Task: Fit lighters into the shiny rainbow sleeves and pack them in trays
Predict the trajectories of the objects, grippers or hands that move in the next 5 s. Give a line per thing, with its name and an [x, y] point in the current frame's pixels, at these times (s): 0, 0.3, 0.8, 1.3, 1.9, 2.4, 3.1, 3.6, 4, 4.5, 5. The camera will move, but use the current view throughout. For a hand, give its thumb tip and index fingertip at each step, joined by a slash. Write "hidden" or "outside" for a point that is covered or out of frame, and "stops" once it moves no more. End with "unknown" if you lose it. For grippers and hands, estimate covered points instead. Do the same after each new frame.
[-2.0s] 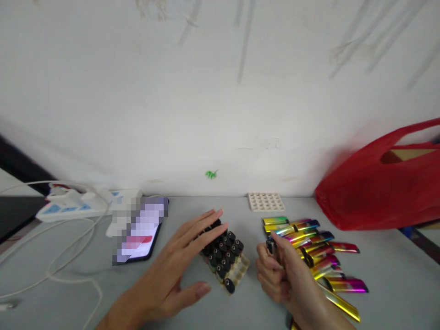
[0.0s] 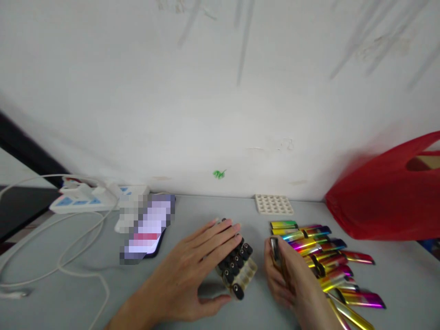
gold sleeved lighter: [278, 258] [269, 272] [254, 277] [248, 282] [248, 285] [244, 281] [247, 281] [243, 282] stops
blue and gold sleeved lighter: [291, 237] [291, 237] [291, 237] [291, 237] [291, 237] [291, 237] [291, 237] [291, 237] [291, 237] [286, 243] [282, 244]
right hand: [274, 239]/[265, 261] [263, 252]/[255, 263] [253, 276]/[248, 284] [248, 287]/[246, 284] [246, 288]/[248, 283] [249, 286]/[246, 284] [256, 281]/[254, 285] [271, 256]/[264, 250] [279, 244]/[290, 229] [277, 241]/[284, 230] [273, 243]/[273, 232]

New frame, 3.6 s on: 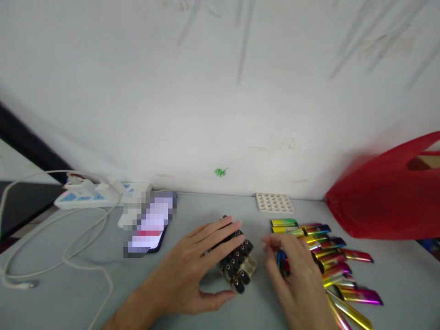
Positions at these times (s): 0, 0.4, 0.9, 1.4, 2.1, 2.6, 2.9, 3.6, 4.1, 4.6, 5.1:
blue and gold sleeved lighter: [292, 235] [292, 235] [286, 239] [282, 240] [282, 259] [288, 261] [285, 252] [289, 251] stops
left hand: [227, 284]/[246, 240] [226, 285]/[245, 240] [226, 285]/[244, 241] [227, 283]/[245, 240] [218, 277]/[235, 238] [189, 235]/[213, 231] [196, 230]/[199, 213] [209, 247]/[220, 222] [220, 265]/[237, 232] [221, 267]/[236, 232] [223, 270]/[238, 232]
right hand: [271, 253]/[264, 246] [279, 241]/[290, 227] [277, 238]/[284, 228] [272, 240]/[273, 229] [265, 253]/[266, 256] [266, 251]/[276, 269] [280, 230]/[270, 255] [289, 228]/[283, 266] [282, 236]/[288, 273] [285, 232]/[288, 270] [285, 232]/[288, 269]

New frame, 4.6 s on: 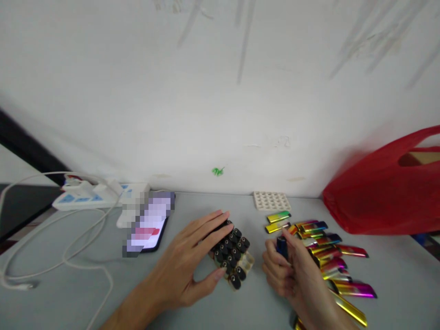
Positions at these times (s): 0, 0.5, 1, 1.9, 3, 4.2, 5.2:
blue and gold sleeved lighter: [283, 248] [283, 249] [286, 248] [254, 258] [246, 265] stops
yellow-gold sleeved lighter: [278, 226] [278, 226] [278, 226] [278, 226] [278, 226] [268, 236] [264, 236]
right hand: [280, 230]/[283, 266] [281, 229]/[284, 265] [280, 232]/[284, 263] [251, 252]/[250, 260] [246, 273]/[243, 268] [270, 244]/[257, 233] [269, 244]/[253, 221]

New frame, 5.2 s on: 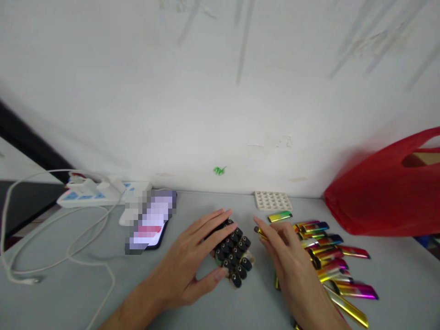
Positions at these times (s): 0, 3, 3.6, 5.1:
yellow-gold sleeved lighter: [265, 235] [274, 247] [257, 257] [254, 257]
right hand: [270, 243]/[254, 220] [275, 234]/[264, 249] [252, 256]/[250, 264] [257, 260]/[252, 264]

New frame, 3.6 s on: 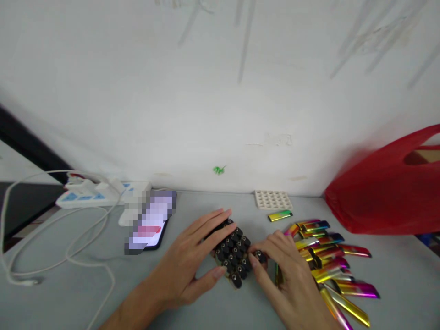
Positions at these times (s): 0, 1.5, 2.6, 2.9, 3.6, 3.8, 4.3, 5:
green and gold sleeved lighter: [280, 215] [280, 215] [260, 239] [262, 239] [271, 239] [277, 240] [282, 253] [279, 251]
left hand: [225, 268]/[237, 228] [225, 268]/[237, 229] [225, 268]/[237, 228] [224, 266]/[237, 227] [223, 266]/[237, 228] [224, 267]/[237, 228] [223, 270]/[239, 230] [227, 268]/[226, 214]
right hand: [252, 256]/[250, 264] [257, 259]/[253, 264] [260, 246]/[253, 228] [268, 240]/[263, 235] [272, 233]/[268, 232] [272, 232]/[264, 225] [277, 232]/[282, 274] [271, 234]/[276, 269]

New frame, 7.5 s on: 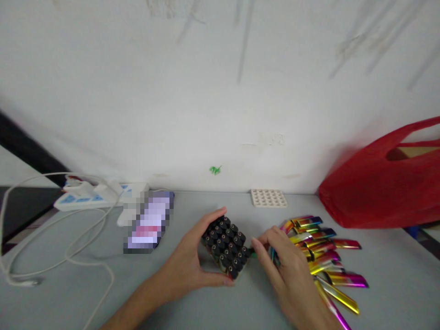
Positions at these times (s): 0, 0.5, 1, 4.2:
left hand: [233, 285]/[224, 212] [233, 285]/[225, 212] [233, 284]/[225, 213] [224, 277]/[214, 203]
right hand: [255, 242]/[258, 258] [255, 244]/[251, 258] [251, 234]/[248, 252] unknown

